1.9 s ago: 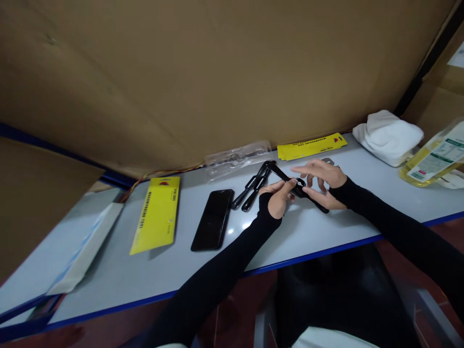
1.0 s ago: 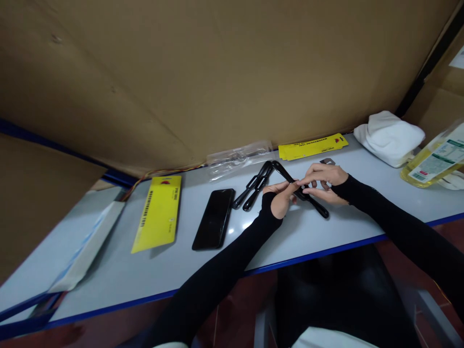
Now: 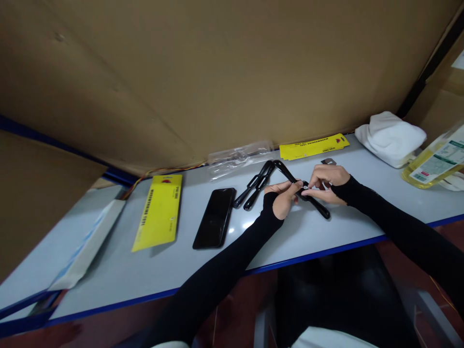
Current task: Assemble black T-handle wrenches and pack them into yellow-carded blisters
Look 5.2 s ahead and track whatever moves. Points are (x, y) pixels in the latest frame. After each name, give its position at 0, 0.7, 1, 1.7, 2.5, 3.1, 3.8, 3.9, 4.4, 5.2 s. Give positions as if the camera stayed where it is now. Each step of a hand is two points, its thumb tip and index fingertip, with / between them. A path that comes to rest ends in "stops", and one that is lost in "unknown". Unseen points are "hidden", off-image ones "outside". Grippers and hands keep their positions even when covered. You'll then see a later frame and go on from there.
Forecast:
black two-handled wrench tool: (302, 189) (294, 182) stops
left hand: (304, 180)/(302, 183) (294, 174)/(293, 177) (295, 175)/(293, 178) (295, 174)/(292, 177) (296, 176)/(294, 178) (297, 176)/(295, 178) (295, 175)/(293, 180) stops
right hand: (302, 197)/(312, 192) (302, 195)/(299, 186) (301, 193)/(307, 187) (299, 194)/(309, 191) (300, 192)/(305, 183) (299, 197)/(307, 186) (299, 190)/(302, 184) (298, 191)/(306, 188) (298, 190)/(305, 185) (298, 192)/(312, 193)

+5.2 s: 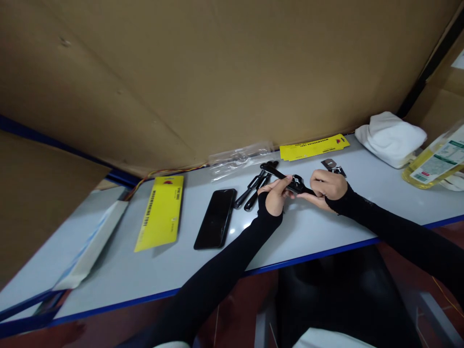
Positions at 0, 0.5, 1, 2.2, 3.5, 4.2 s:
black two-handled wrench tool: (295, 184) (299, 189) (297, 186) (312, 163) (300, 213) (281, 213)
clear plastic blister: hidden hidden hidden hidden (292, 224) (269, 224)
yellow backing card: (314, 147) (314, 147) (314, 147) (314, 147) (323, 139) (342, 131)
right hand: (298, 192)/(312, 194) (296, 195)/(311, 191) (299, 194)/(301, 182) (315, 174)/(310, 164) (327, 137)/(320, 136) (330, 143)/(316, 143)

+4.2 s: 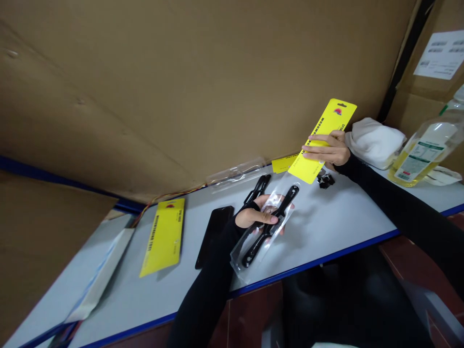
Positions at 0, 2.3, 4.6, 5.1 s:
yellow backing card: (323, 141) (297, 166) (149, 241) (149, 241)
left hand: (279, 221)/(293, 206) (265, 179)/(259, 174) unknown

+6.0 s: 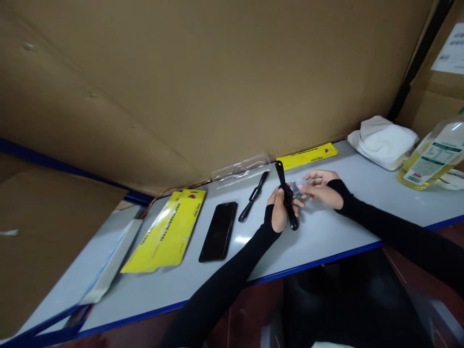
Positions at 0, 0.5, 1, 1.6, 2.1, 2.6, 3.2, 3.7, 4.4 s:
small silver blade: (299, 188) (287, 186) (292, 186) (292, 186) (291, 189) (291, 189) (288, 190) (289, 191) (292, 193)
left hand: (286, 185)/(291, 185) (287, 187)/(289, 177) (291, 189)/(289, 187) (292, 187)/(289, 187) (291, 188)/(289, 188) (289, 187)/(288, 191) (283, 185)/(281, 188) (285, 187)/(283, 190) (287, 188)/(285, 192)
right hand: (295, 186)/(303, 181) (286, 192)/(293, 201) (291, 190)/(291, 195) (293, 189)/(288, 189) (292, 195)/(288, 189) (291, 192)/(287, 190) (324, 177)/(323, 180) (329, 167)/(329, 168) (323, 182)/(314, 180)

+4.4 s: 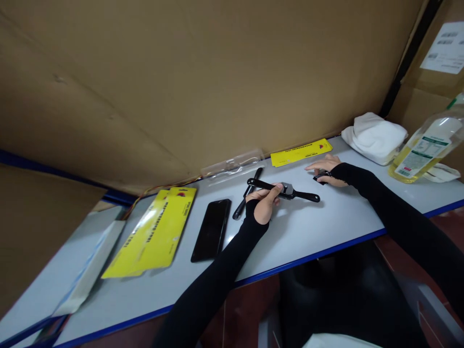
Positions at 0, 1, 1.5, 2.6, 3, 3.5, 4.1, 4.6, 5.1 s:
small black cap plate: (320, 178) (288, 182) (297, 184) (288, 188) (288, 191) (289, 192) (289, 194) (287, 193) hidden
small silver thumb screw: hidden (325, 164) (325, 164) (325, 164) (324, 164) (324, 163) (286, 187) (288, 187) (290, 194)
right hand: (318, 178)/(309, 176) (287, 185)/(296, 183) (299, 182)/(287, 175) (289, 190)/(283, 190) (303, 173)/(300, 171) (323, 165)/(323, 166) (286, 187)/(287, 186) (292, 191)/(287, 194) (287, 199)/(294, 196)

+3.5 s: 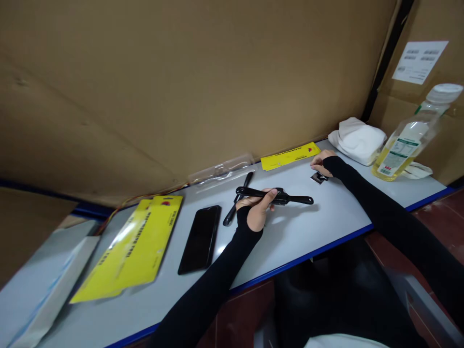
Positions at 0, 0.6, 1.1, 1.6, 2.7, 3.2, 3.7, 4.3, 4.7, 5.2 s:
small silver thumb screw: (313, 165) (276, 188) (278, 189) (280, 195) (280, 193) (280, 193) (278, 193) (281, 193) (278, 191) (276, 191)
right hand: (312, 167)/(312, 168) (277, 189)/(278, 188) (283, 193)/(278, 196) (278, 201)/(285, 198) (281, 193)/(293, 199) (282, 198)/(289, 198) (284, 200)/(282, 196) (282, 201)/(289, 194) (281, 205)/(276, 188) (281, 208)/(291, 202)

